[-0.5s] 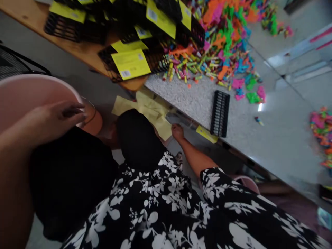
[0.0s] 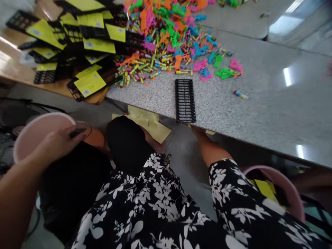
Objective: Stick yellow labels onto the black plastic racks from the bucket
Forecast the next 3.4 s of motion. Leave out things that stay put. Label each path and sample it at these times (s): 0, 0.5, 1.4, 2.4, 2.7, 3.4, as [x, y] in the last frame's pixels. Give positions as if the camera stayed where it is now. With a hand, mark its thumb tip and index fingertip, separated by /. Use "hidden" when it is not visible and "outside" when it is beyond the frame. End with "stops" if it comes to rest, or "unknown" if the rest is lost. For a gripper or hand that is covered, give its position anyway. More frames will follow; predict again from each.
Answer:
yellow label sheet: hidden hidden [107, 147] [97, 117] [110, 121] [109, 123]
left hand: [88, 133]/[86, 131] [135, 138]/[136, 135] [89, 142]/[97, 138] [86, 117]/[102, 114] [98, 130]/[113, 126] [104, 134]/[122, 130]

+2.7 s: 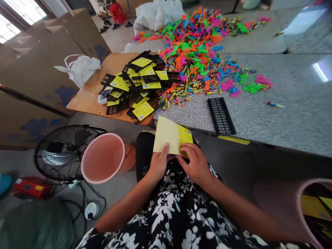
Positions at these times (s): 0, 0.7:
left hand: [168, 144]/[170, 140] [175, 147]/[179, 143]
right hand: [178, 155]/[180, 152] [187, 156]/[186, 154]

